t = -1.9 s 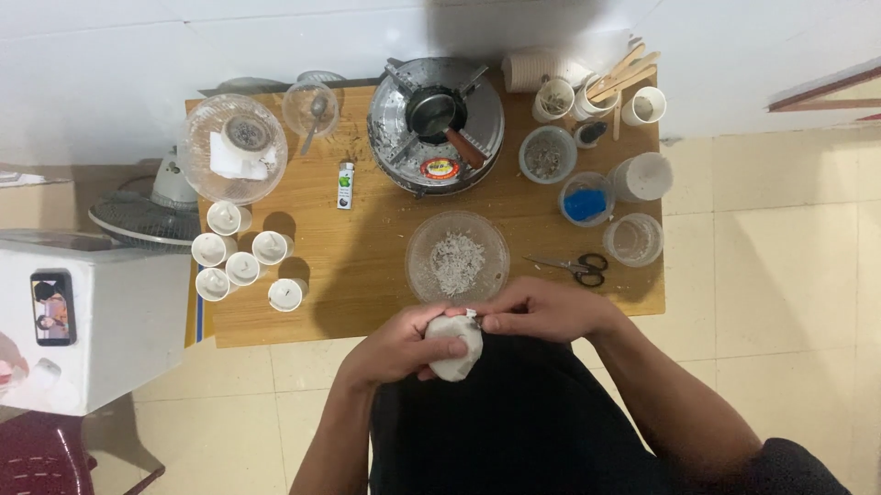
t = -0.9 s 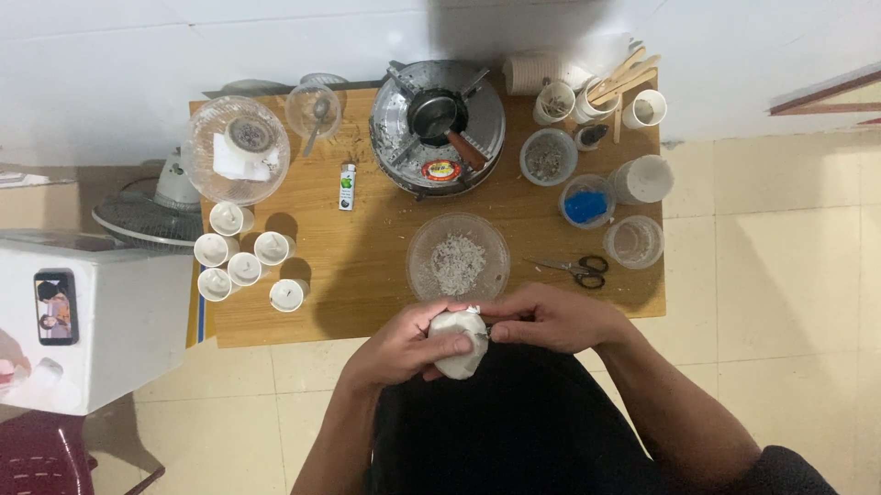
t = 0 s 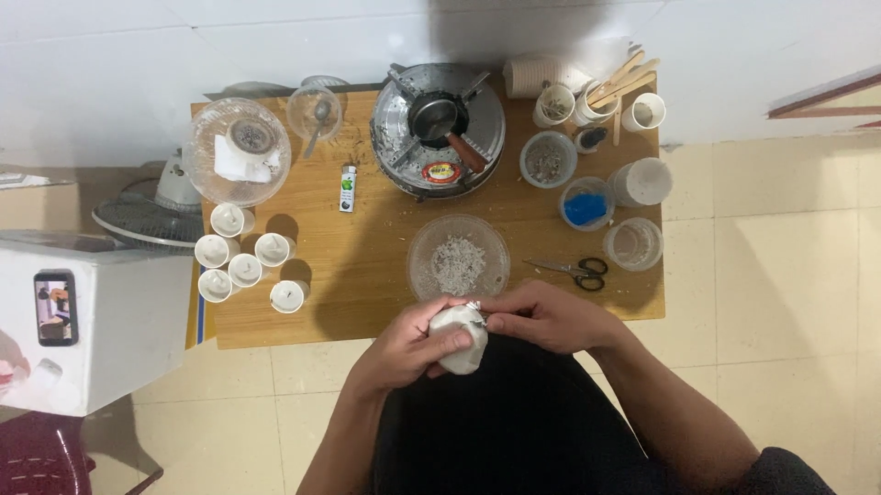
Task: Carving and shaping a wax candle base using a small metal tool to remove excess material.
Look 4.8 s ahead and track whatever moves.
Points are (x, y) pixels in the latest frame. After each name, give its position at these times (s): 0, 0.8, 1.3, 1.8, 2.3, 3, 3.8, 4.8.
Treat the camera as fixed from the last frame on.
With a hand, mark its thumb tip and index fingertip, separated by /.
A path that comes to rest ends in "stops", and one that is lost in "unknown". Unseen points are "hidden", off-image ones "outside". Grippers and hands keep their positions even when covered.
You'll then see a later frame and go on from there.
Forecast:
white wax candle block: (458, 340) (458, 345) (460, 329) (452, 308) (448, 313) (444, 318) (449, 331) (451, 327)
small metal carving tool: (489, 320) (497, 315) (495, 306) (486, 307) (479, 312) (483, 303) (484, 319) (489, 327)
left hand: (472, 336)/(471, 328) (472, 345)/(480, 328) (472, 330)/(466, 310) (447, 293)/(470, 289) (448, 300)/(468, 290) (444, 295)/(460, 294) (454, 319)/(466, 317) (451, 314)/(462, 319)
right hand: (486, 319)/(452, 306) (498, 312)/(474, 320) (497, 305)/(470, 306) (477, 306)/(450, 280) (476, 314)/(445, 300) (483, 304)/(455, 300) (482, 321)/(452, 309) (488, 325)/(452, 308)

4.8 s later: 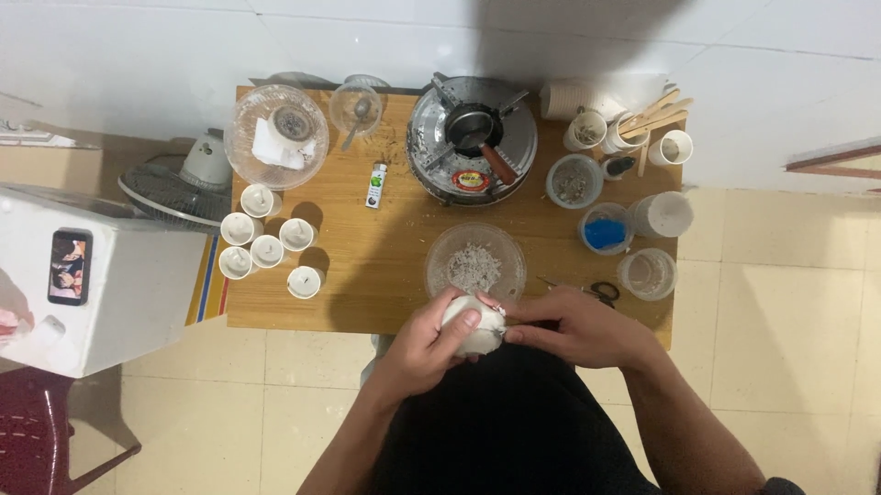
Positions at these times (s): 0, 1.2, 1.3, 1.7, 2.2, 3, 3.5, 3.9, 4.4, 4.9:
small metal carving tool: (509, 330) (506, 320) (504, 320) (504, 323) (505, 339) (501, 339) (499, 329) (499, 328) (499, 322) (499, 314)
right hand: (509, 328)/(475, 307) (504, 318)/(474, 306) (503, 317)/(473, 305) (501, 318)/(473, 313) (502, 335)/(471, 320) (500, 335)/(466, 320) (505, 330)/(477, 323) (501, 328)/(475, 328) (491, 322)/(487, 335) (496, 310)/(474, 324)

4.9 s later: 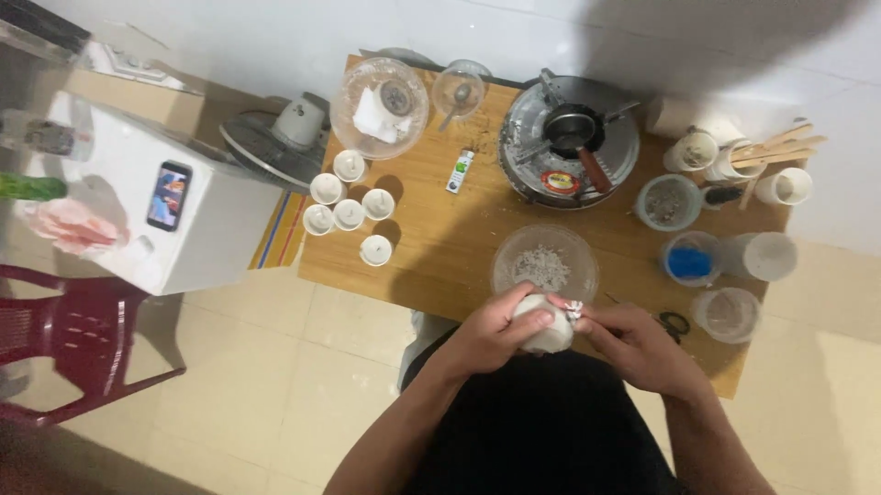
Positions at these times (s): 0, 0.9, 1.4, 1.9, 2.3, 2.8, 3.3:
white wax candle block: (542, 325) (543, 332) (547, 332) (547, 335) (545, 334) (544, 334) (534, 303)
small metal carving tool: (580, 319) (580, 336) (579, 332) (583, 353) (581, 347) (582, 338) (588, 305)
left hand: (550, 310)/(551, 309) (543, 313)/(544, 320) (553, 308)/(549, 318) (549, 306)/(564, 325) (543, 304)/(558, 325) (545, 306)/(558, 323) (529, 274)/(546, 296)
right hand: (577, 314)/(550, 323) (583, 337)/(551, 319) (583, 328)/(552, 317) (587, 349)/(553, 325) (584, 344)/(553, 320) (582, 337)/(554, 328) (587, 307)/(562, 304)

